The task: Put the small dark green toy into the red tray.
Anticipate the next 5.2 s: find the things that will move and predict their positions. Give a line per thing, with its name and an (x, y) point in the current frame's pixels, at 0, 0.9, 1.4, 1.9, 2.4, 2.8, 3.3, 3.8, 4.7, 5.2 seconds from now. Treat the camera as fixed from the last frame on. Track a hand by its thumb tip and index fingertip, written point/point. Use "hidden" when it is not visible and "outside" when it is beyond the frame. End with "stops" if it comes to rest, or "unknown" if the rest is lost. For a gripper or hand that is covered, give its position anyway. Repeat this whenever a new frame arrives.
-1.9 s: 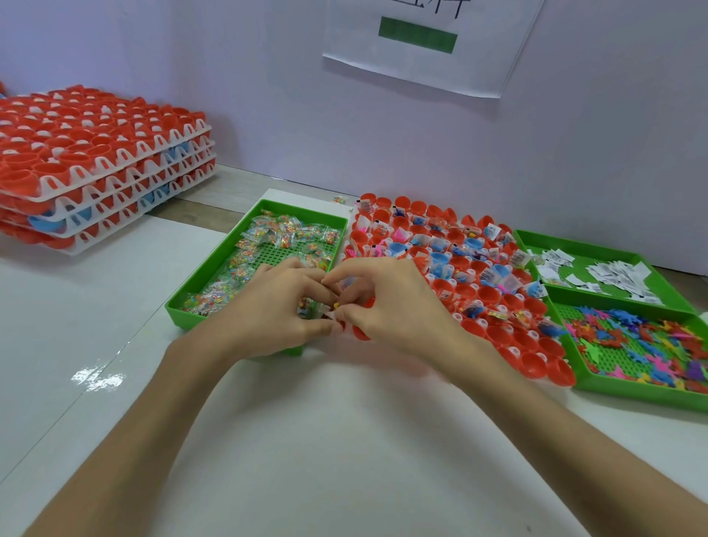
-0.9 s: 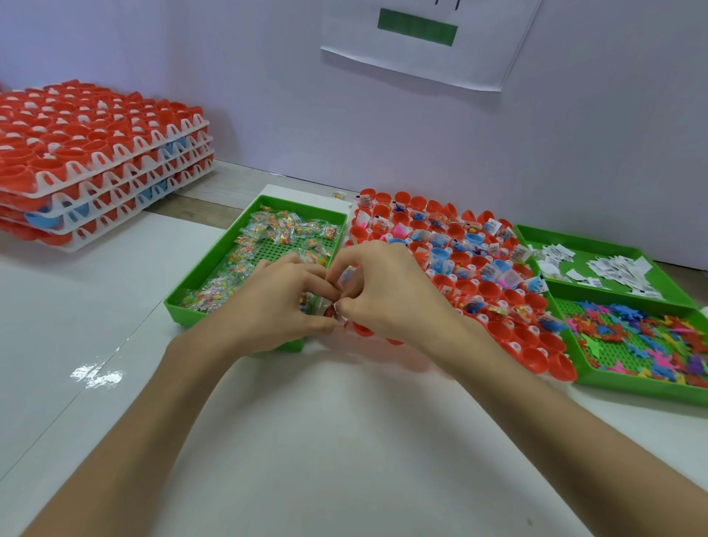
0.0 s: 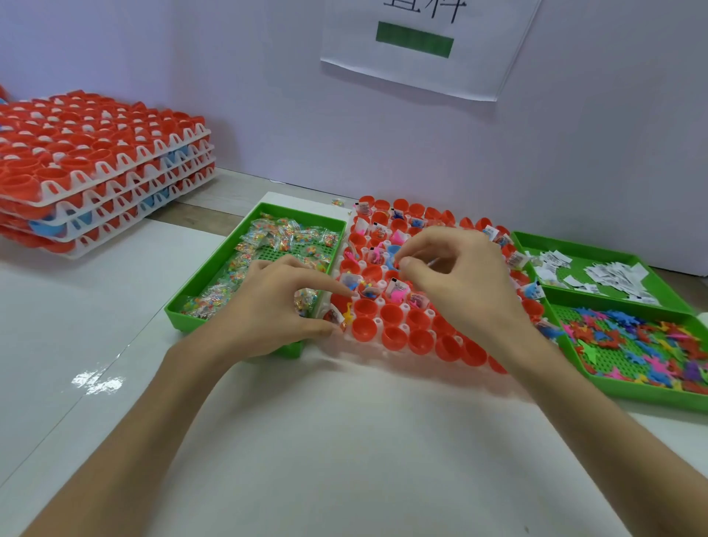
small clear candy packet: hidden hidden hidden (252, 266) (254, 265) (250, 266) (555, 358) (526, 338) (526, 330) hidden
white printed paper slip: hidden hidden hidden hidden hidden (612, 249) (604, 311) (551, 325) (524, 349) (561, 395)
left hand: (347, 332)/(358, 293) (292, 290)/(294, 290) (270, 290)/(290, 268) (275, 264)/(282, 252) (282, 253)/(278, 245) (274, 248)/(278, 229) (559, 369)/(566, 352) (539, 350)/(528, 341) (523, 347)/(536, 336) (558, 383)/(575, 390)
right hand: (404, 258)/(393, 258) (620, 292)/(614, 287) (581, 280)/(574, 280) (568, 280)/(568, 283) (577, 285)/(568, 285) (628, 252)/(626, 254) (592, 315)/(603, 305) (559, 340)/(560, 331) (583, 338)/(568, 321) (564, 340)/(560, 326)

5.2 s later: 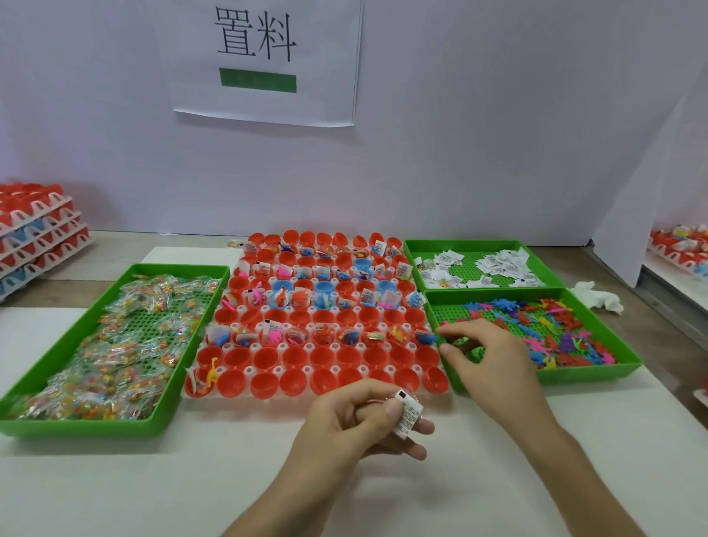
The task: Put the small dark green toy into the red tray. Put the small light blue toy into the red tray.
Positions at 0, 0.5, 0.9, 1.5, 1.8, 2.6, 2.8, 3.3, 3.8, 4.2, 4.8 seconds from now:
white printed paper slip: (406, 413) (403, 409) (403, 409) (398, 403) (392, 392) (391, 393) (385, 397) (376, 370) (367, 377) (377, 362) (406, 338)
small red-orange toy: hidden hidden hidden (468, 332) (439, 339) (389, 361) (379, 372) (373, 364) (368, 357) (364, 352) (364, 351)
left hand: (401, 401)/(419, 404) (398, 396)/(416, 399) (397, 399)/(415, 402) (391, 395)/(406, 398) (388, 384)/(386, 350) (388, 384)/(381, 374) (386, 377)/(369, 380) (368, 368)/(368, 376) (358, 364)/(364, 379) (374, 368)/(366, 377) (368, 371)/(358, 371)
right hand: (442, 343)/(435, 330) (445, 350)/(436, 323) (446, 352)/(441, 334) (474, 323)/(481, 320) (441, 331)/(453, 320) (385, 365)/(398, 356) (379, 372)/(383, 353) (377, 364)/(386, 365) (370, 370)/(376, 364) (380, 359)/(386, 357) (413, 332)/(409, 333)

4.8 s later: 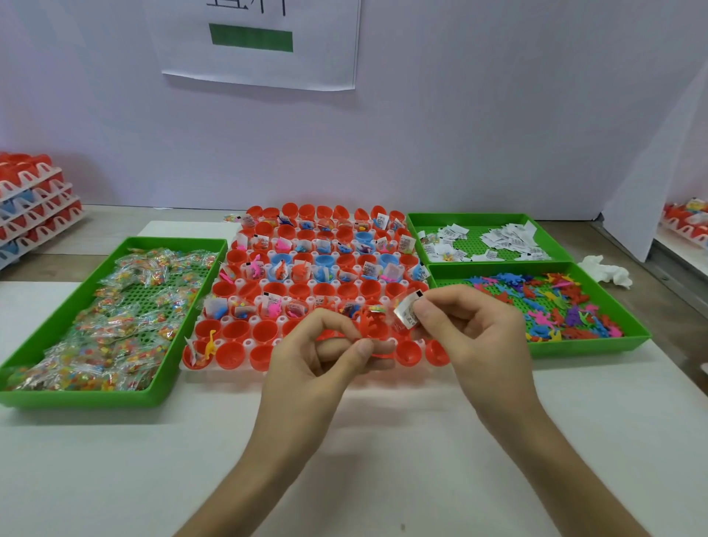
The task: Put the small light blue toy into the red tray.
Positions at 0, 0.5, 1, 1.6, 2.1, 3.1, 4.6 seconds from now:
small clear candy packet: (399, 313) (379, 332) hidden hidden (371, 347) hidden hidden
white printed paper slip: (409, 309) (385, 327) (391, 341) (391, 338) (375, 341) (372, 340) hidden
small red-orange toy: (365, 322) (390, 341) (385, 352) (373, 352) (380, 347) (363, 347) hidden
left hand: (370, 342)/(359, 342) (389, 354)/(384, 355) (390, 368)/(373, 362) (388, 362)/(374, 359) (370, 351)/(382, 342) (380, 355)/(376, 346) unknown
right hand: (416, 303)/(412, 304) (393, 325)/(394, 327) (391, 348)/(392, 349) (374, 350)/(383, 339) (381, 327)/(377, 315) (381, 326)/(377, 326) unknown

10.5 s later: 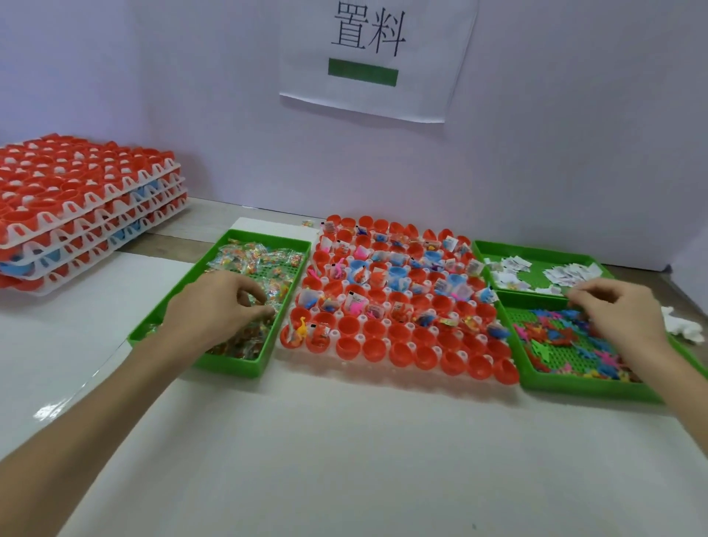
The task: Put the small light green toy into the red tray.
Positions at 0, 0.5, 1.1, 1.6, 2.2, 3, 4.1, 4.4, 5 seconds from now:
small clear candy packet: hidden hidden hidden (228, 260) (474, 345) (475, 356) hidden hidden (476, 352)
white printed paper slip: hidden hidden (525, 267) (543, 254) (535, 306) (482, 352) (487, 364) (486, 364) (473, 355)
small light blue toy: hidden hidden hidden hidden hidden hidden hidden (561, 311) (472, 361)
left hand: (276, 303)/(267, 298) (253, 285)/(248, 285) (227, 259)/(221, 257) (230, 254)/(233, 249) (467, 341)/(475, 332) (477, 347)/(483, 333) (480, 366)/(489, 346) (478, 363)/(482, 342) (477, 357)/(480, 348)
right hand: (567, 290)/(565, 295) (522, 275)/(525, 278) (520, 267)/(521, 269) (548, 245)/(543, 247) (528, 315)/(537, 293) (471, 354)/(487, 352) (572, 344)/(578, 350) (560, 320)/(572, 312) (476, 361)/(482, 353)

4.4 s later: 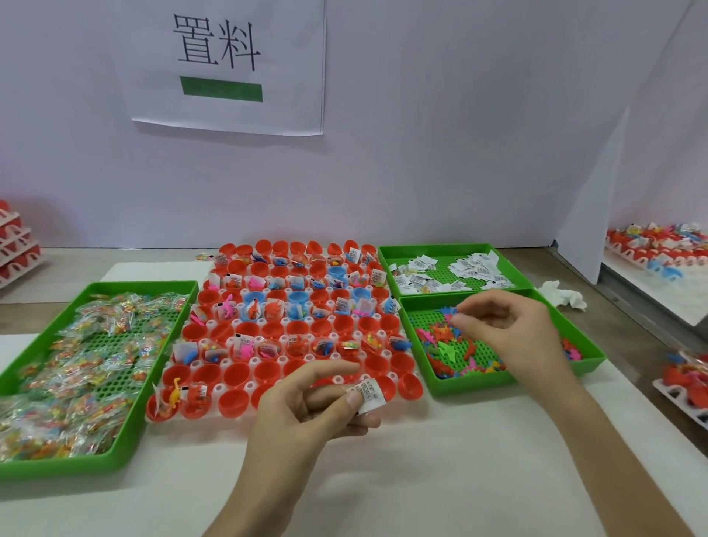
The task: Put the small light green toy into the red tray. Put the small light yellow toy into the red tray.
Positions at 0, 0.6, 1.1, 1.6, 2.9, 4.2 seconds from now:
small clear candy packet: hidden (356, 384) (360, 393) (359, 389) (274, 363) (210, 408)
white printed paper slip: (368, 395) (354, 388) (358, 397) (357, 391) (275, 361) (208, 407)
small light blue toy: (449, 313) (353, 396) (354, 405) (352, 400) (287, 357) (212, 403)
left hand: (359, 398)/(364, 371) (355, 392)/(361, 379) (353, 393)/(367, 379) (351, 390)/(356, 385) (297, 367)/(288, 358) (239, 413)/(244, 408)
right hand: (450, 322)/(457, 313) (362, 393)/(365, 383) (365, 404)/(369, 389) (361, 395)/(357, 382) (303, 362)/(299, 356) (223, 397)/(223, 392)

